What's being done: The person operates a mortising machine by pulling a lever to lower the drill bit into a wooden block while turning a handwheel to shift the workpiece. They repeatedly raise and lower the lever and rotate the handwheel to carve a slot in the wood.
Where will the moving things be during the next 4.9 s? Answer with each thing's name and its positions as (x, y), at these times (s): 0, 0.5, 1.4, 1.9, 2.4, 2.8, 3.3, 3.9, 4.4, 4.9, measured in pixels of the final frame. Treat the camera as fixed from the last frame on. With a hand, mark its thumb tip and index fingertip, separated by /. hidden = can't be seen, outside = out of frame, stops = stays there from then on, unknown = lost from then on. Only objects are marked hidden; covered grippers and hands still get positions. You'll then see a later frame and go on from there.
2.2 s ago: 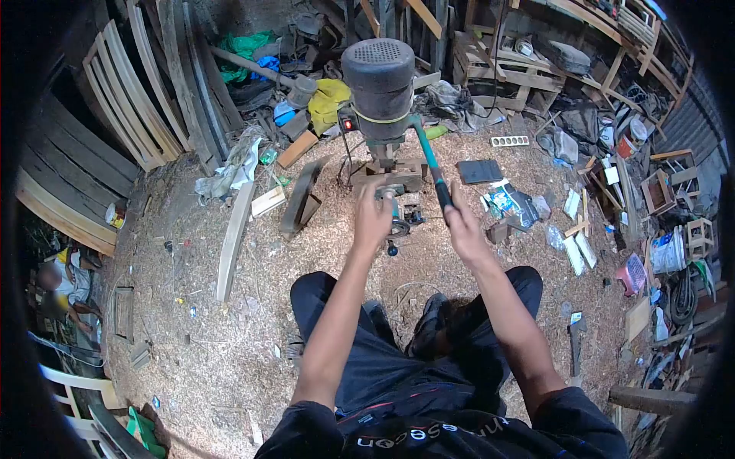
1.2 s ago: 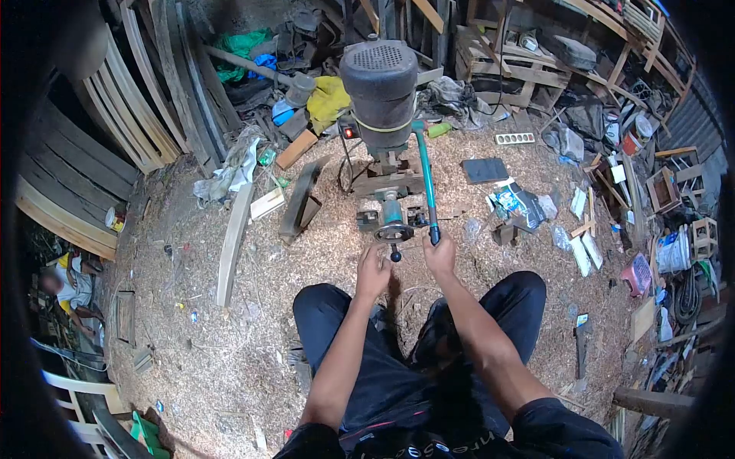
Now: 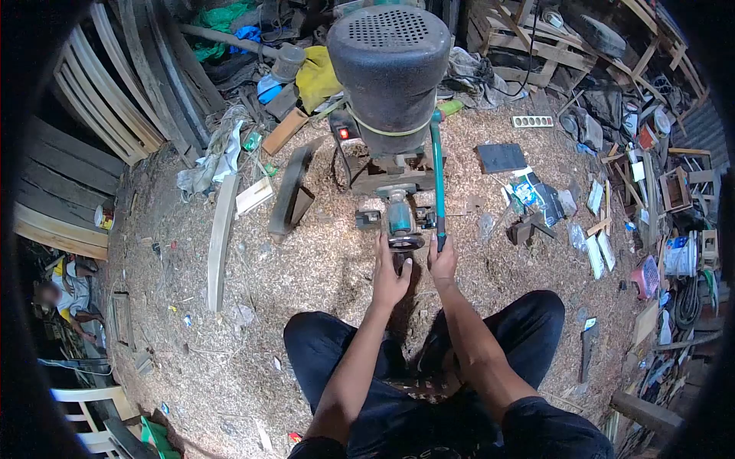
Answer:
teal feed lever with black grip: (439, 184) (447, 187) (489, 21) outside outside (442, 44) (442, 44) (442, 44) (442, 44) (437, 9)
grey mortiser motor head: (389, 76) (390, 64) (390, 31) stops
crank handle with black ball knob: (402, 262) (404, 275) (404, 273) (404, 273) (404, 273) (404, 273) (399, 268) (401, 274) (392, 269) (385, 271)
left hand: (407, 261)/(382, 235) (399, 263)/(383, 236) (372, 62)/(315, 7) outside outside (368, 240)/(366, 232) (376, 252)/(378, 240) (409, 275)/(372, 241) (402, 272)/(366, 242) (388, 263)/(368, 235)
right hand: (434, 237)/(439, 242) (450, 257)/(459, 246) outside outside outside (432, 219)/(442, 215) (398, 268)/(395, 265) (434, 259)/(431, 256) (423, 260)/(425, 257) (428, 248)/(431, 244)

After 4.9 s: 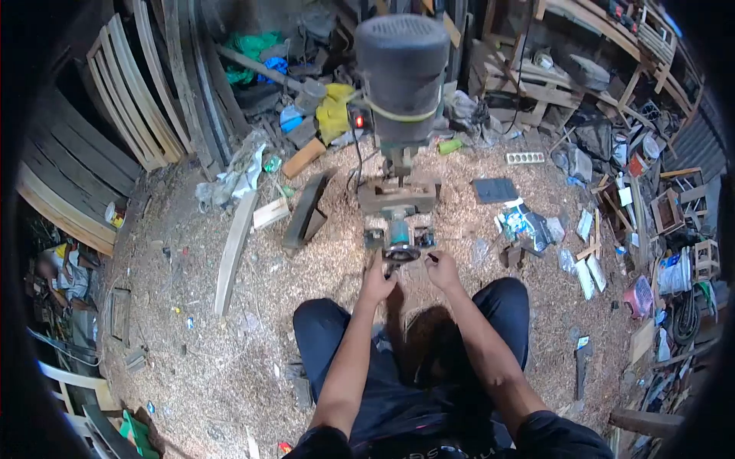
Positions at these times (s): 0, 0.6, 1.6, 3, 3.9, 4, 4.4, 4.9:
teal feed lever with black grip: (440, 61) (437, 30) (463, 90) (442, 207) stops
grey mortiser motor head: (402, 75) (408, 78) (409, 83) (397, 107) (398, 119) (398, 120) (398, 119) (403, 108)
left hand: (392, 268)/(376, 242) (403, 20)/outside (401, 55)/(389, 34) (395, 281)/(387, 264) (405, 265)/(381, 245) (406, 265)/(381, 245) (407, 266)/(381, 245) (403, 271)/(378, 246)
right hand: (426, 257)/(429, 255) outside (497, 28)/(479, 42) (440, 261)/(448, 258) (433, 256)/(439, 253) (433, 255)/(439, 253) (431, 253)/(437, 252) (435, 259)/(443, 257)

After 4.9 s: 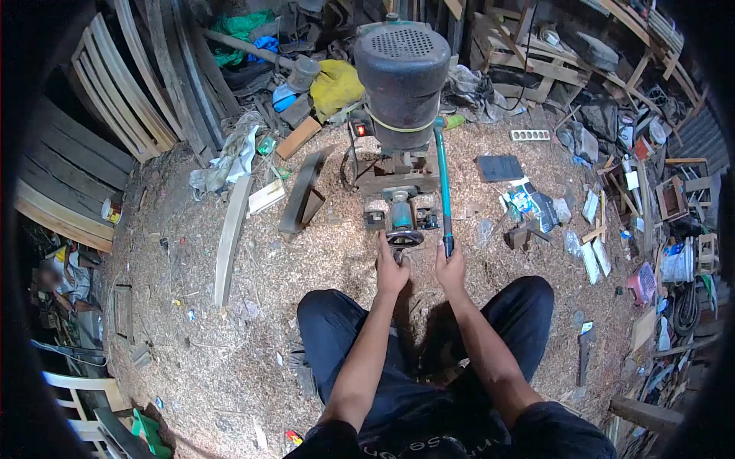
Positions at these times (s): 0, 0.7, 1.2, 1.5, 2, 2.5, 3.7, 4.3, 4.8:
teal feed lever with black grip: (444, 187) (477, 184) (486, 43) (466, 4) outside (447, 59) (447, 59) (447, 59) (447, 2)
grey mortiser motor head: (402, 83) (405, 77) (407, 47) stops
crank handle with black ball knob: (399, 257) (395, 262) (393, 265) (393, 265) (393, 265) (393, 265) (380, 260) (373, 265) (373, 265)
left hand: (405, 257)/(379, 231) (396, 251)/(385, 229) (393, 81)/(362, 39) (409, 31)/outside (411, 28)/outside (380, 180)/(363, 161) (377, 267)/(371, 233) (394, 54)/(384, 35) outside
right hand: (440, 245)/(448, 242) (496, 225)/(484, 225) outside outside outside (453, 134)/(458, 132) (408, 254)/(416, 221) (483, 39)/(482, 37) outside

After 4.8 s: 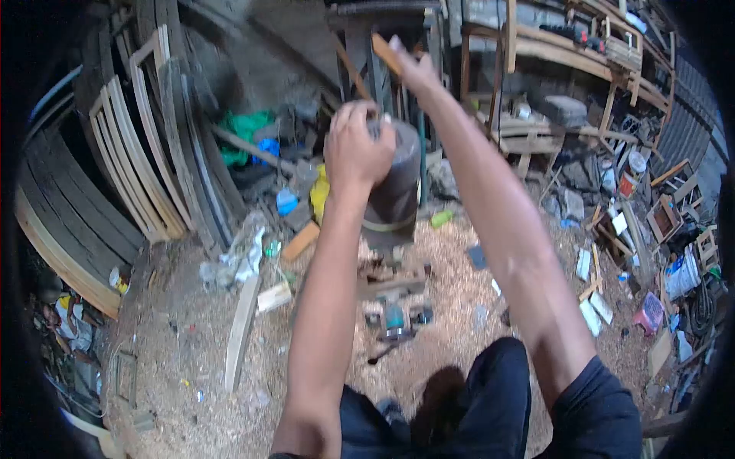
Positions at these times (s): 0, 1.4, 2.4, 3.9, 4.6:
teal feed lever with black grip: (420, 115) (437, 271) (435, 285) (439, 274) (426, 141)
grey mortiser motor head: (388, 178) (382, 191) (382, 197) (384, 194) (384, 175)
round metal handwheel: (395, 336) (401, 354) (399, 336) (397, 358) (400, 369)
left hand: (385, 120)/(373, 110) (408, 355)/(401, 340) (402, 352)/(384, 328) (388, 355)/(368, 329) (376, 190)/(345, 155)
right hand: (393, 46)/(419, 59) (442, 332)/(449, 337) (436, 342)/(441, 340) (450, 337)/(453, 316) (420, 120)/(443, 86)

